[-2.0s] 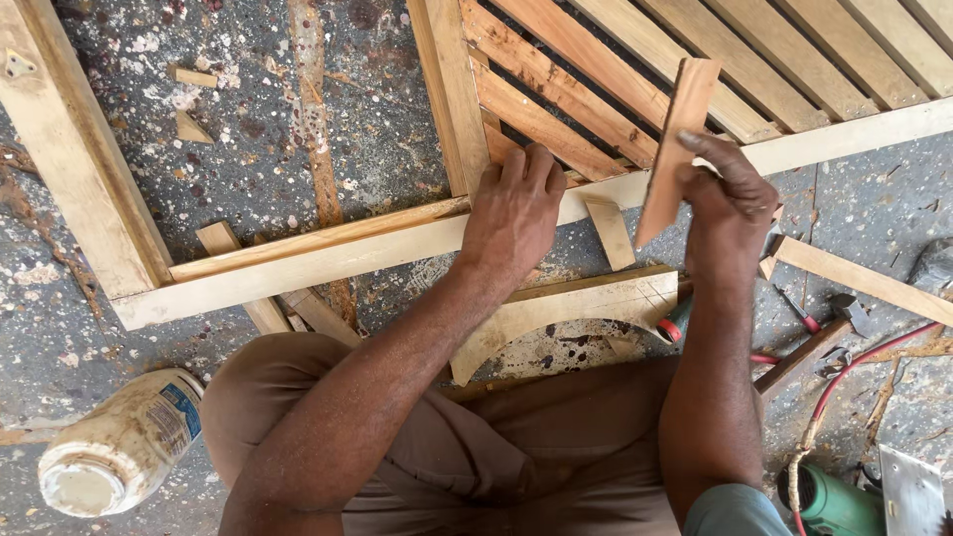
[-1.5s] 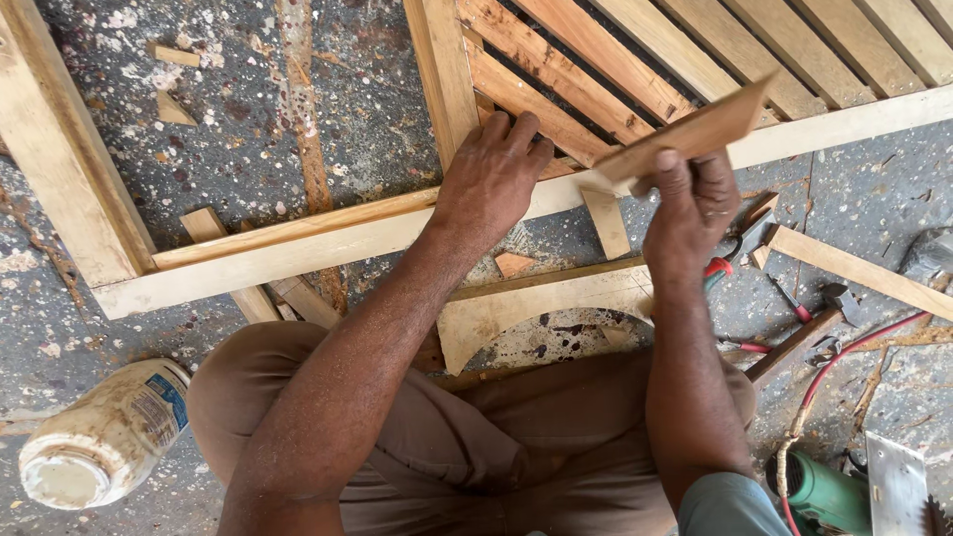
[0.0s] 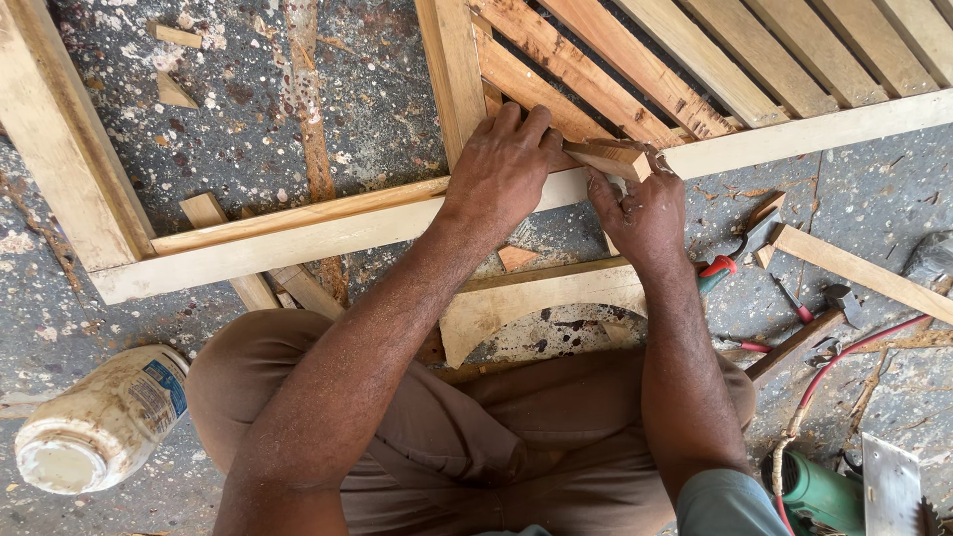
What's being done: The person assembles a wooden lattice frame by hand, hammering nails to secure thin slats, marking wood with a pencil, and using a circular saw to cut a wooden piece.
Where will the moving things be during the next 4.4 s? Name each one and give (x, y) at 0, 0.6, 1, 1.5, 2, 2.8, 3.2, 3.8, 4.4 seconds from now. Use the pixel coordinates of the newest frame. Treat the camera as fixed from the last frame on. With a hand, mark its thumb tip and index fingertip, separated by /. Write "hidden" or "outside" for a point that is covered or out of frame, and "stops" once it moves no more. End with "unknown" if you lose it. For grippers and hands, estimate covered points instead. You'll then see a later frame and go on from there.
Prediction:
reddish wooden slat with angled end: (608, 158) (601, 164) (597, 164) (592, 165) (594, 165) (649, 116) (544, 42) (679, 32) (610, 130)
short reddish lattice slat: (524, 137) (519, 138) (523, 137) (521, 136) (517, 135) (527, 123) (510, 108) (529, 123) (529, 125)
left hand: (536, 158)/(545, 134) (534, 205)/(533, 164) (532, 213)/(523, 174) (532, 215)/(527, 174) (540, 204)/(535, 156) (530, 185)/(527, 158) (535, 182)/(523, 153) (533, 178)/(531, 150) (539, 185)/(535, 154)
right hand: (593, 179)/(599, 163) (594, 183)/(600, 163) (589, 177)/(603, 157) (589, 181)/(595, 172) (588, 180)/(594, 162) (598, 136)/(596, 126) (528, 89)/(537, 76) (607, 88)/(606, 87) (600, 165)/(614, 160)

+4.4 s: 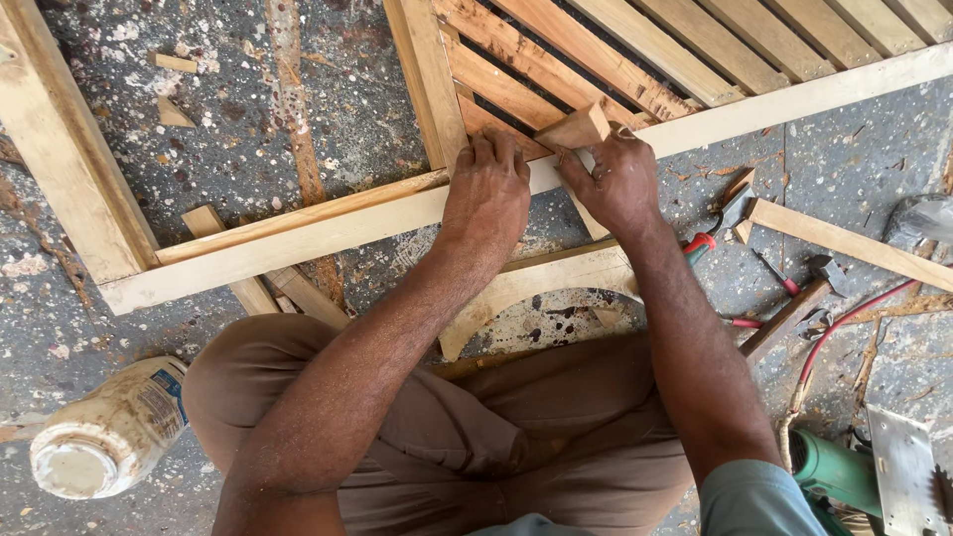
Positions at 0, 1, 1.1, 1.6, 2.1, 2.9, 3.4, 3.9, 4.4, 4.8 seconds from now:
reddish wooden slat with angled end: (575, 130) (773, 245) stops
teal pen: hidden hidden hidden hidden hidden (592, 277) (490, 384) (639, 186) (597, 186) (587, 187)
short reddish lattice slat: (496, 128) (510, 149) (514, 156) (519, 149) (517, 157) (511, 142) (510, 139) (513, 151) (509, 147) (506, 143)
left hand: (511, 182)/(504, 154) (520, 208)/(519, 168) (517, 213)/(517, 172) (483, 165)/(496, 163) (496, 171)/(498, 170) (493, 168)/(497, 159) (499, 168)/(500, 167) (487, 161)/(500, 150) (497, 164)/(509, 129) (501, 165)/(511, 129)
right hand: (565, 160)/(578, 154) (795, 295)/(813, 281) (805, 304)/(818, 292) (525, 292)/(495, 273) (473, 267)/(458, 251) (588, 205)/(588, 175) (473, 349)/(461, 350) (637, 185)/(650, 184) (566, 189)/(562, 171) (562, 188)/(550, 169)

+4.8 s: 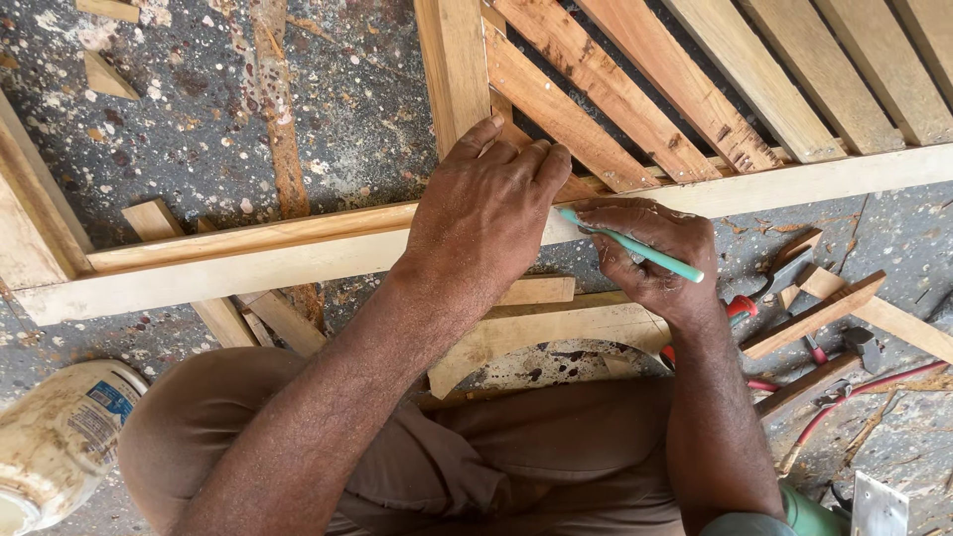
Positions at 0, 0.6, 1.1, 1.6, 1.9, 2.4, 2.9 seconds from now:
teal pen: (631, 246) (633, 247) (637, 246) (635, 246) (655, 240) (605, 93) (576, 81)
short reddish lattice slat: (542, 164) (544, 162) (545, 158) (546, 160) (547, 154) (563, 140) (551, 135)
left hand: (529, 191)/(552, 146) (525, 193)/(554, 147) (526, 192)/(553, 146) (527, 193)/(557, 144) (527, 208)/(554, 165) (537, 260)/(541, 174) (540, 259)/(539, 171)
right hand: (600, 237)/(590, 211) (599, 234)/(592, 212) (601, 235)/(594, 214) (602, 236)/(596, 213) (621, 220)/(609, 210) (555, 121)/(545, 92) (534, 129)/(515, 94)

